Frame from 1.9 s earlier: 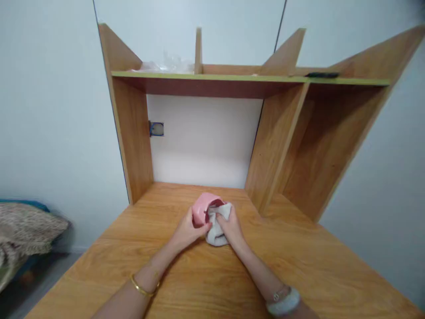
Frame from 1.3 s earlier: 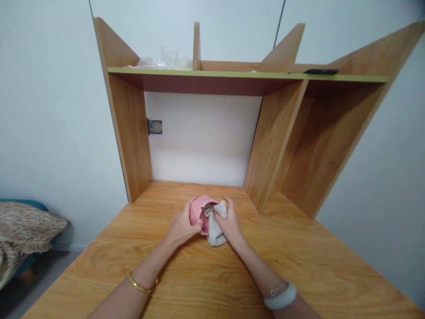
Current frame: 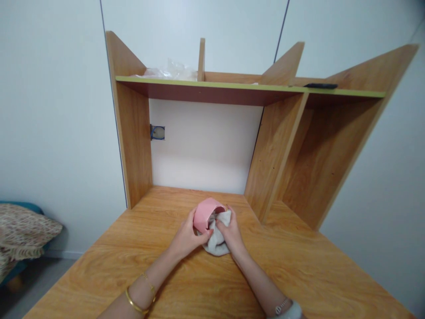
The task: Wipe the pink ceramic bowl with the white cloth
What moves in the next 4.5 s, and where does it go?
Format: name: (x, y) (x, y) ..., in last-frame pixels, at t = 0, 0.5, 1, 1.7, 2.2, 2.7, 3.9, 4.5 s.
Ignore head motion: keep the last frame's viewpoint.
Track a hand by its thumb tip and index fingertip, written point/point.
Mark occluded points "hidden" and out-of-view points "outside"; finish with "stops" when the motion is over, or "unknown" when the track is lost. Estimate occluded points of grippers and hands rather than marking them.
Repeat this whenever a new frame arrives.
pink ceramic bowl: (207, 214) (205, 220) (202, 225) (209, 213) (206, 217) (204, 220) (206, 214) (210, 214)
left hand: (211, 232)/(201, 208) (205, 232)/(198, 203) (200, 231)/(200, 208) (212, 231)/(199, 204) (206, 233)/(199, 206) (203, 232)/(200, 206) (209, 231)/(199, 213) (215, 237)/(201, 213)
right hand: (218, 220)/(227, 206) (215, 221)/(225, 205) (215, 225)/(220, 206) (217, 221)/(221, 210) (217, 219)/(227, 204) (216, 221)/(224, 203) (217, 216)/(226, 206) (211, 218)/(216, 208)

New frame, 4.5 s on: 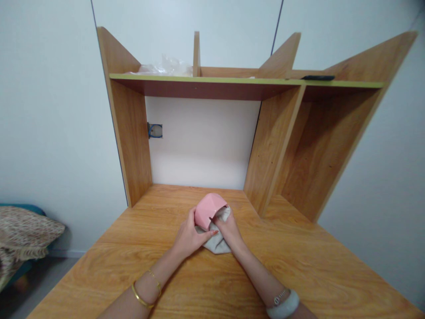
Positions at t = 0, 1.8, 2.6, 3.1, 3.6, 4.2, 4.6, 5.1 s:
pink ceramic bowl: (210, 210) (208, 212) (203, 217) (196, 213) (191, 207) (195, 205) (207, 207) (226, 202)
white cloth: (217, 237) (216, 237) (218, 235) (214, 230) (210, 231) (210, 237) (210, 237) (210, 231)
left hand: (215, 232)/(201, 209) (210, 229)/(203, 207) (206, 227)/(201, 210) (190, 208)/(191, 213) (181, 203)/(185, 217) (184, 203)/(187, 215) (201, 210)/(199, 206) (202, 215)/(205, 211)
right hand: (210, 214)/(216, 204) (215, 216)/(222, 206) (218, 213)/(226, 199) (217, 211)/(223, 203) (216, 211)/(222, 200) (219, 209)/(216, 204) (222, 205)/(217, 202) (239, 205)/(233, 202)

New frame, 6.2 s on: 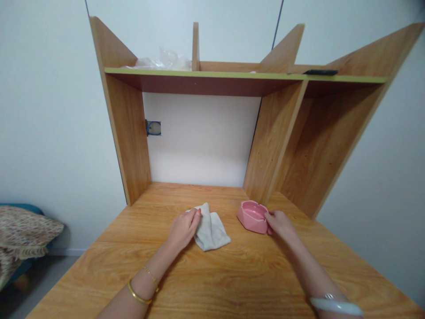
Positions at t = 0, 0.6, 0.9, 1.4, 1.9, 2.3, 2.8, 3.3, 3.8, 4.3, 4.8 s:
white cloth: (211, 229) (208, 228) (208, 228) (203, 222) (211, 212) (215, 214) (209, 209) (197, 219) (198, 224) (198, 225) (202, 221)
left hand: (199, 213)/(201, 220) (191, 209)/(195, 208) (184, 211)/(191, 206) (185, 216)/(185, 214) (185, 222)/(189, 214) (191, 216)/(188, 212) (188, 217)/(186, 219) (169, 217)/(166, 217) (178, 224)/(175, 222) (173, 240)/(172, 233) (176, 214)/(173, 213)
right hand: (265, 214)/(263, 224) (262, 200)/(263, 204) (214, 213)/(213, 215) (206, 211)/(205, 209) (223, 201)/(226, 199) (231, 209)/(233, 207) (226, 203)/(229, 201) (222, 220)/(222, 220) (231, 224)/(233, 203) (231, 218)/(230, 218) (234, 216)/(233, 215)

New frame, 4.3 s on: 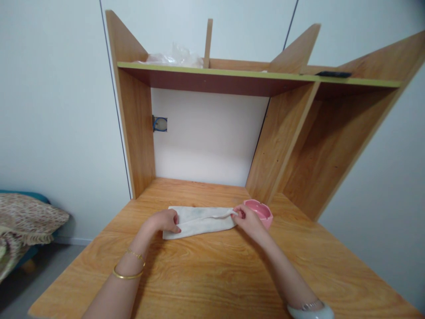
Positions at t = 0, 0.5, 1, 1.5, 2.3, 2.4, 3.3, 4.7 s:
white cloth: (202, 221) (205, 217) (206, 217) (205, 218) (204, 217) (204, 216) (197, 212) (204, 225)
left hand: (177, 234)/(176, 227) (180, 209)/(177, 208) (182, 211)/(183, 207) (199, 214)/(201, 213) (205, 237)/(203, 239) (206, 237)/(204, 238) (207, 241)/(209, 234) (186, 212)/(185, 215)
right hand: (233, 215)/(233, 215) (237, 214)/(236, 213) (233, 218)/(229, 213) (240, 219)/(241, 220) (237, 224)/(238, 227) (237, 222)/(239, 226) (200, 202)/(201, 202) (224, 232)/(228, 237)

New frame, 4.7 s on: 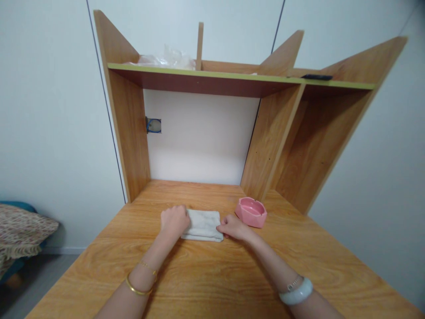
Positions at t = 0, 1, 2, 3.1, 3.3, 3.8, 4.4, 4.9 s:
white cloth: (202, 225) hidden (270, 243) stops
left hand: (183, 214)/(183, 216) (189, 218)/(189, 222) (191, 223)/(190, 213) (197, 224)/(191, 213) stops

